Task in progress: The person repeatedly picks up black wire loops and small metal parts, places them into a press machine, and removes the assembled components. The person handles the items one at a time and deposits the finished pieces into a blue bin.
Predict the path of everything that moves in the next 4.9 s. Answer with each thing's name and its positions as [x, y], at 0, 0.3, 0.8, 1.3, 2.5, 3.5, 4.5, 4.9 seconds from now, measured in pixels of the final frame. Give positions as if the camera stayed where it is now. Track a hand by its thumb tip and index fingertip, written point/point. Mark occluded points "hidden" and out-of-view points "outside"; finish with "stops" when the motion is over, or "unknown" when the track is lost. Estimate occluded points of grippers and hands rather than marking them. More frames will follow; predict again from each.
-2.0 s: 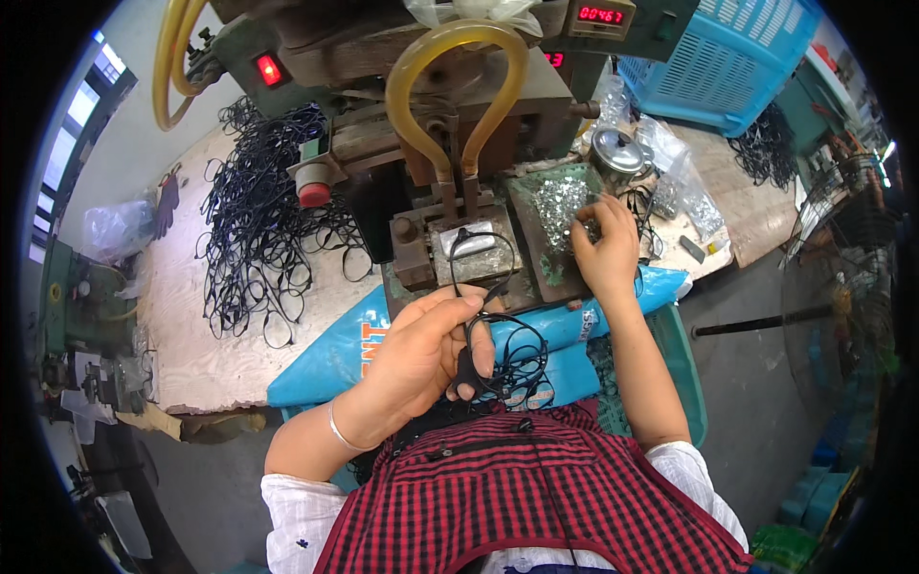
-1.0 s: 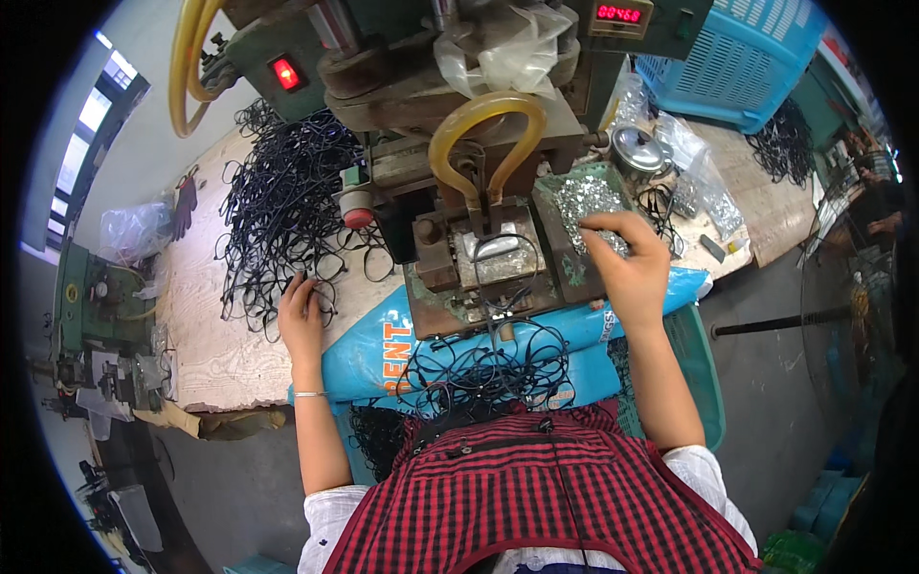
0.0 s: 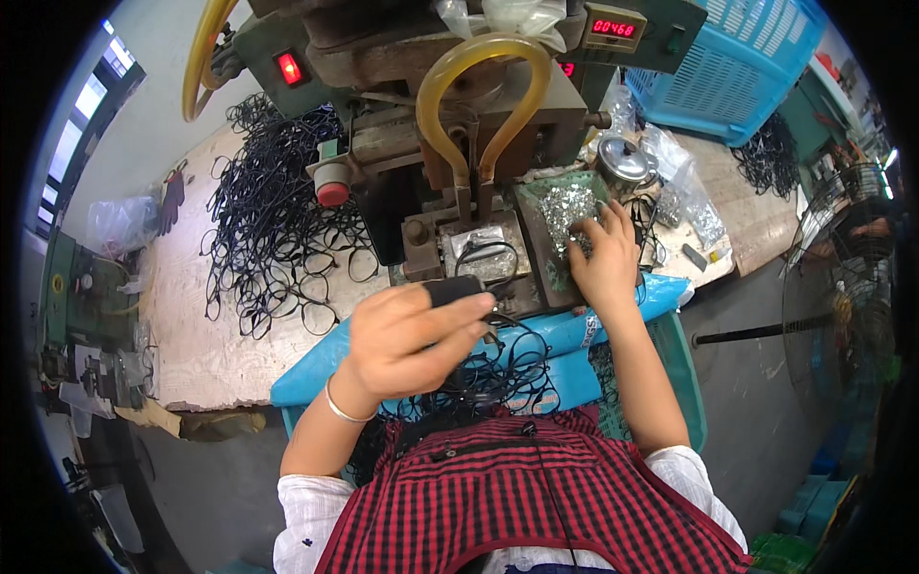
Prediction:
black thread snips: [457, 291] [472, 291] [250, 269] hidden [470, 292] hidden [452, 291] [471, 294]
black wire loop: hidden hidden hidden [306, 277] [487, 280] [494, 295] hidden hidden
black wire loop: hidden hidden hidden hidden hidden [296, 317] [480, 287] [488, 284]
left hand: [466, 327]/[469, 333] [485, 323]/[486, 329] [298, 288]/[298, 273] [321, 269]/[316, 266] [481, 324]/[477, 331] [292, 302]/[296, 304] [462, 328]/[465, 335] [484, 329]/[485, 332]
right hand: [575, 243]/[581, 228] [582, 229]/[585, 223] [583, 219]/[585, 209] [539, 232]/[536, 218] [585, 228]/[588, 223] [575, 243]/[573, 230] [575, 239]/[581, 226] [579, 216]/[584, 213]

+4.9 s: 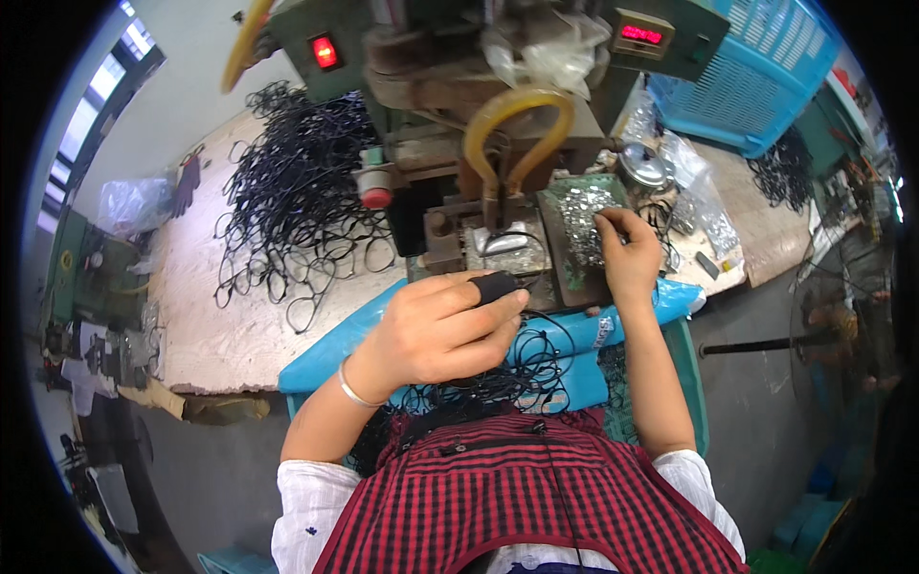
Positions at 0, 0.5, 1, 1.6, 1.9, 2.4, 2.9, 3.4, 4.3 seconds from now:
black thread snips: [497, 287] hidden hidden [402, 248] [494, 354] [502, 363] [364, 317] [287, 285] [493, 287]
black wire loop: [513, 278] [501, 288] [501, 288] [491, 304] hidden hidden hidden hidden hidden
black wire loop: hidden hidden [340, 282] [320, 211] [509, 290] [512, 287] [503, 291] [503, 291] hidden
black wire loop: hidden hidden hidden hidden hidden hidden [230, 278] [285, 267] [510, 281]
left hand: [507, 323]/[508, 325] [304, 283]/[285, 278] [339, 284]/[344, 296] [359, 242]/[384, 210] [499, 286]/[534, 310] [507, 302]/[535, 322] [218, 284]/[216, 291] [270, 266]/[278, 277] [505, 320]/[504, 327]
right hand: [602, 219]/[607, 216] [594, 221]/[596, 213] [535, 225]/[536, 203] [518, 261]/[534, 207] [603, 240]/[611, 231] [619, 219]/[618, 209] [606, 226]/[608, 217] [519, 230]/[534, 190] [608, 234]/[614, 228]

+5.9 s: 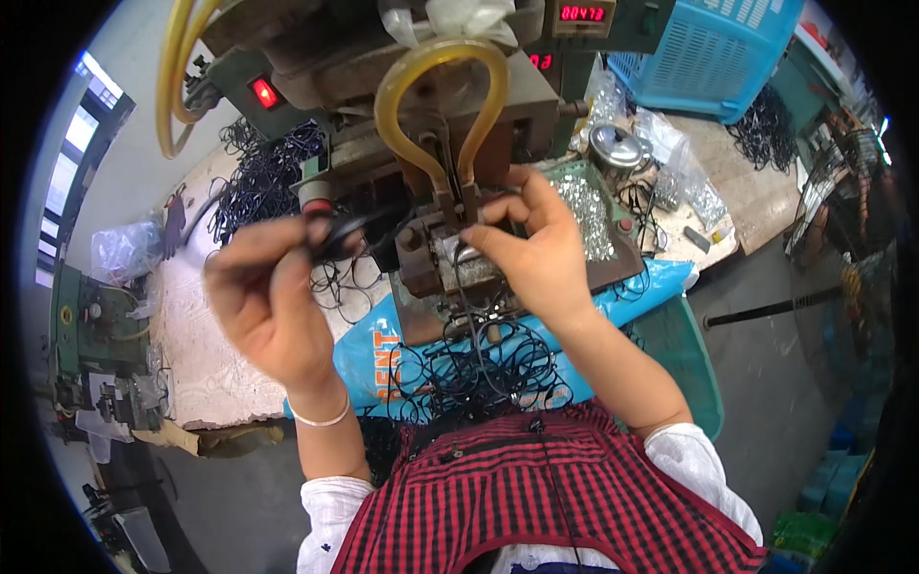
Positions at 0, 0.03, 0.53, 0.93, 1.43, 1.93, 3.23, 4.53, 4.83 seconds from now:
black thread snips: [339, 240] [347, 224] [346, 217] [392, 292] [469, 294] hidden [386, 272] [305, 291] [329, 281]
black wire loop: [294, 230] [315, 207] [323, 181] [420, 281] [495, 285] [501, 293] hidden hidden hidden
black wire loop: hidden hidden hidden hidden hidden hidden [303, 321] [474, 298] [474, 298]
black wire loop: hidden hidden hidden hidden hidden hidden hidden [319, 293] [321, 274]
left hand: [287, 253]/[268, 245] [297, 236]/[274, 228] [311, 218]/[291, 214] [396, 329]/[394, 329] [486, 330]/[479, 334] [289, 275]/[283, 270] [365, 300]/[336, 295] [319, 311]/[324, 301] [325, 283]/[324, 275]
right hand: [472, 231]/[486, 178] [465, 234]/[480, 177] [470, 233]/[494, 177] [578, 269]/[583, 232] [560, 230]/[565, 222] [580, 210]/[583, 205] [519, 242]/[525, 206] [571, 228]/[572, 217] [491, 227]/[497, 201]

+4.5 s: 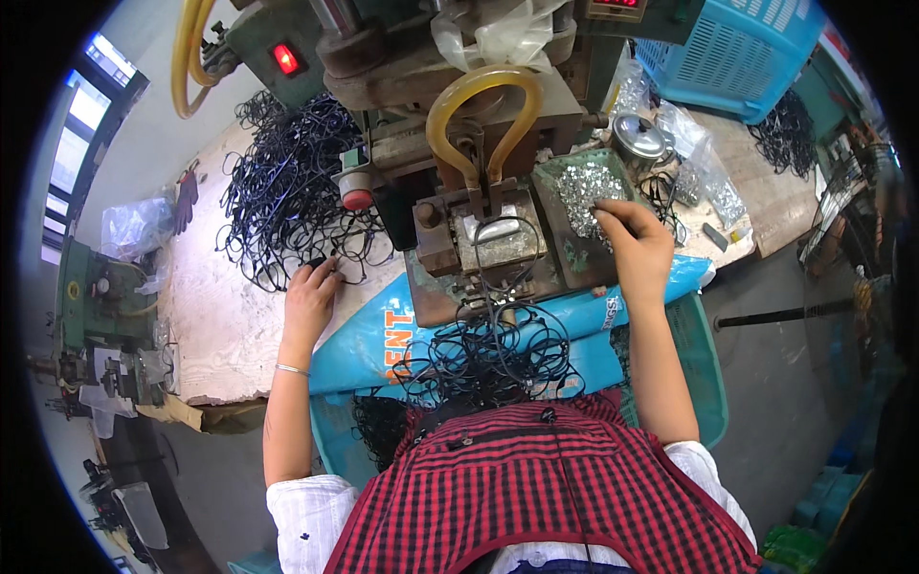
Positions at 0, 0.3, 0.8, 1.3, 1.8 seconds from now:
black thread snips: [319, 265] [345, 256] [355, 186] [486, 275] [477, 287]
black wire loop: [495, 278] [495, 278] [486, 294] hidden hidden
black wire loop: [333, 268] [336, 248] [303, 165] [508, 267] [511, 270]
left hand: [332, 287]/[338, 277] [340, 258]/[339, 250] [305, 199]/[282, 188] [498, 313]/[508, 313] [500, 331]/[501, 322]
right hand: [595, 216]/[597, 204] [516, 208]/[523, 182] [489, 217]/[507, 161] [603, 207]/[612, 198] [603, 199]/[608, 192]

